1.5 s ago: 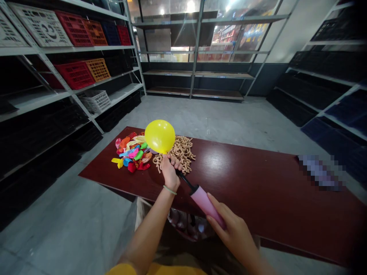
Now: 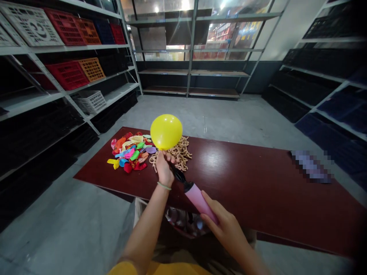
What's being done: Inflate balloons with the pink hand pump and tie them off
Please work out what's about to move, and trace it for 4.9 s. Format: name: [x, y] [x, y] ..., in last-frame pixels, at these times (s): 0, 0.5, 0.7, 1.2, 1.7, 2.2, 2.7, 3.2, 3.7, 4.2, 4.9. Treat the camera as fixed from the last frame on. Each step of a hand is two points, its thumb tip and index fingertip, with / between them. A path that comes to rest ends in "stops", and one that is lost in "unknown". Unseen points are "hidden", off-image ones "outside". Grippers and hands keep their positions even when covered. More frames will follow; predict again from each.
yellow balloon: [166, 132] [168, 137] [175, 139] [180, 142] [196, 152] [203, 158] [196, 179] [175, 189] [164, 199] [187, 193] [200, 179]
pink hand pump: [198, 200] [241, 182] [239, 181] [238, 179] [246, 186] stops
short tan string: hidden hidden hidden hidden hidden hidden hidden hidden hidden [194, 140] [202, 152]
left hand: [162, 149]/[166, 154] [172, 158]/[174, 161] [175, 164]/[176, 167] [178, 167]/[181, 170] [184, 172]/[185, 181] [187, 173]/[185, 177] [193, 169]/[196, 162] [160, 156]/[162, 157] [154, 160]/[156, 162] [179, 157]/[181, 158] [199, 159]/[201, 159]
right hand: [206, 215]/[204, 193] [249, 193]/[249, 178] [243, 190]/[246, 175] [238, 185]/[241, 171] [191, 176]/[183, 172] [191, 172]/[191, 172] [193, 166]/[193, 169] [184, 142]/[180, 140] [179, 147]/[176, 146] [196, 133]/[195, 131] [203, 152]/[204, 152]

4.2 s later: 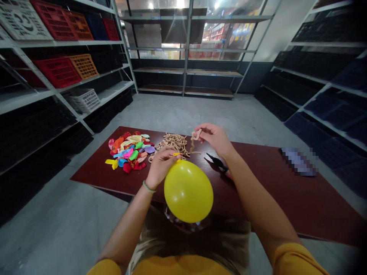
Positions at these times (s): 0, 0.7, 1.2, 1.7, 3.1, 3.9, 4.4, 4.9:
yellow balloon: [189, 190] [200, 176] [201, 182] [204, 180] [215, 200] [210, 185] [208, 186] [206, 185]
short tan string: [194, 139] [202, 151] [201, 154] [192, 157] [204, 156] [204, 162] [199, 168] [193, 168]
left hand: [180, 156]/[181, 157] [199, 158]/[201, 157] [197, 152]/[196, 153] [194, 150]/[191, 153] [198, 161]/[199, 164] [204, 174]/[206, 174] [197, 174]/[197, 170] [198, 176]/[197, 169]
right hand: [196, 132]/[194, 131] [203, 151]/[204, 151] [207, 155]/[208, 155] [198, 160]/[195, 160] [208, 152]/[206, 152] [209, 156]/[208, 158] [205, 167]/[202, 168] [196, 164]/[195, 167]

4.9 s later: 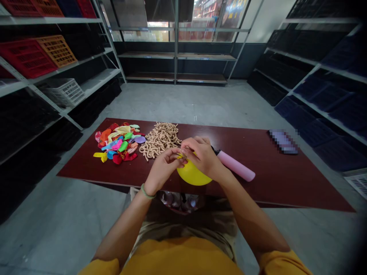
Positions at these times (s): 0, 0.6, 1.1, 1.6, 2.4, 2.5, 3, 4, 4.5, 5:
yellow balloon: [194, 169] [195, 169] [197, 161] [189, 132] [191, 131] [190, 132] [187, 130] [194, 134] [193, 136] [195, 139]
short tan string: [181, 153] [179, 155] [173, 146] [177, 143] [181, 149] [180, 148] [181, 147] [180, 148] stops
left hand: [186, 161]/[185, 154] [184, 163]/[184, 161] [178, 149]/[179, 149] [181, 143]/[182, 144] [187, 151]/[185, 154] [187, 150]/[186, 153] [182, 147]/[180, 145] [183, 150]/[178, 150] [179, 146]/[176, 145] [179, 145]/[180, 144]
right hand: [184, 149]/[183, 152] [174, 150]/[173, 148] [169, 135]/[171, 127] [184, 148]/[182, 147] [190, 150]/[184, 147] [190, 150]/[185, 148] [187, 149]/[186, 150] [184, 147]/[183, 147] [181, 147]/[181, 147] [183, 144]/[182, 144]

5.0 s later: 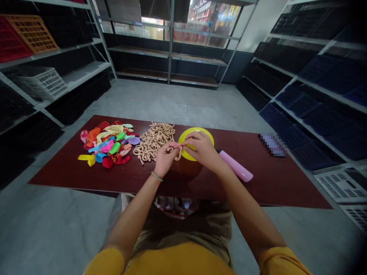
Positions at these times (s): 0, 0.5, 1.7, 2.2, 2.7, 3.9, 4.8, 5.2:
yellow balloon: [196, 142] [196, 142] [188, 141] [191, 142] [194, 145] [194, 140] [192, 107] hidden
left hand: [179, 148]/[180, 147] [182, 151]/[182, 150] [181, 156]/[180, 153] [180, 155]/[176, 153] [179, 155]/[175, 153] [185, 157]/[187, 153] [183, 112]/[180, 108] [175, 124]/[175, 124]
right hand: [183, 146]/[183, 147] [185, 148]/[185, 150] [193, 156]/[191, 155] [189, 161]/[189, 153] [188, 160]/[188, 159] [190, 155]/[189, 155] [190, 150]/[184, 147] [188, 152]/[183, 150]

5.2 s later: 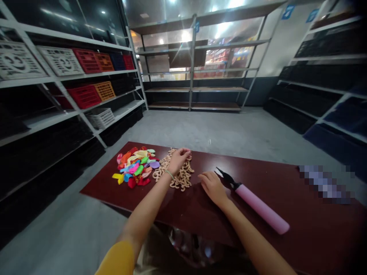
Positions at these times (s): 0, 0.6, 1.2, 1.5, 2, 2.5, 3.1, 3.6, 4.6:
pink hand pump: [255, 203] [255, 203] [255, 203] [255, 203] [246, 196] [223, 209] [213, 204] [210, 204] [190, 191]
lavender balloon: [154, 164] [154, 164] [151, 166] [172, 177] [194, 171] [180, 167] [173, 165] [172, 166] [158, 166]
left hand: [190, 152]/[190, 153] [138, 171]/[139, 170] [140, 169]/[151, 173] [168, 173]/[173, 174] [199, 174]/[198, 167] [187, 169]/[184, 160] [178, 167]/[175, 159] [177, 168]/[175, 160] [164, 163]/[165, 167]
right hand: [203, 181]/[197, 178] [152, 166]/[149, 164] [151, 162]/[149, 162] [174, 179]/[171, 179] [245, 202]/[246, 187] [224, 216]/[221, 195] [214, 212]/[210, 192] [210, 211]/[207, 191] [196, 199]/[191, 182]

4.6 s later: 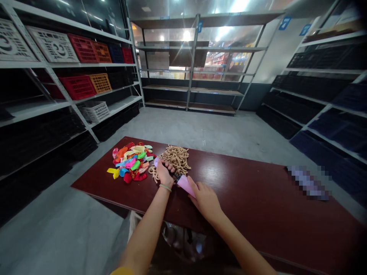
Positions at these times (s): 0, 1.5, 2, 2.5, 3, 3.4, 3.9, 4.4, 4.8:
pink hand pump: [188, 186] [196, 193] [224, 215] [212, 208] [195, 201] [214, 214] [208, 205] [190, 197] [208, 207]
lavender balloon: [157, 162] [165, 149] [159, 153] [157, 156] [161, 158] [154, 154] [148, 154] [154, 156] [146, 153]
left hand: [163, 159]/[164, 163] [173, 160]/[175, 165] [169, 160]/[169, 164] [168, 163]/[169, 168] [171, 165]/[173, 171] [163, 160]/[165, 165] [160, 160]/[161, 165] [166, 165]/[167, 170] [157, 161]/[158, 165]
right hand: [193, 194]/[190, 178] [197, 201]/[198, 183] [228, 225]/[224, 208] [216, 216]/[213, 199] [199, 212]/[199, 192] [221, 225]/[217, 209] [211, 213]/[209, 198] [193, 206]/[193, 187] [213, 217]/[210, 202]

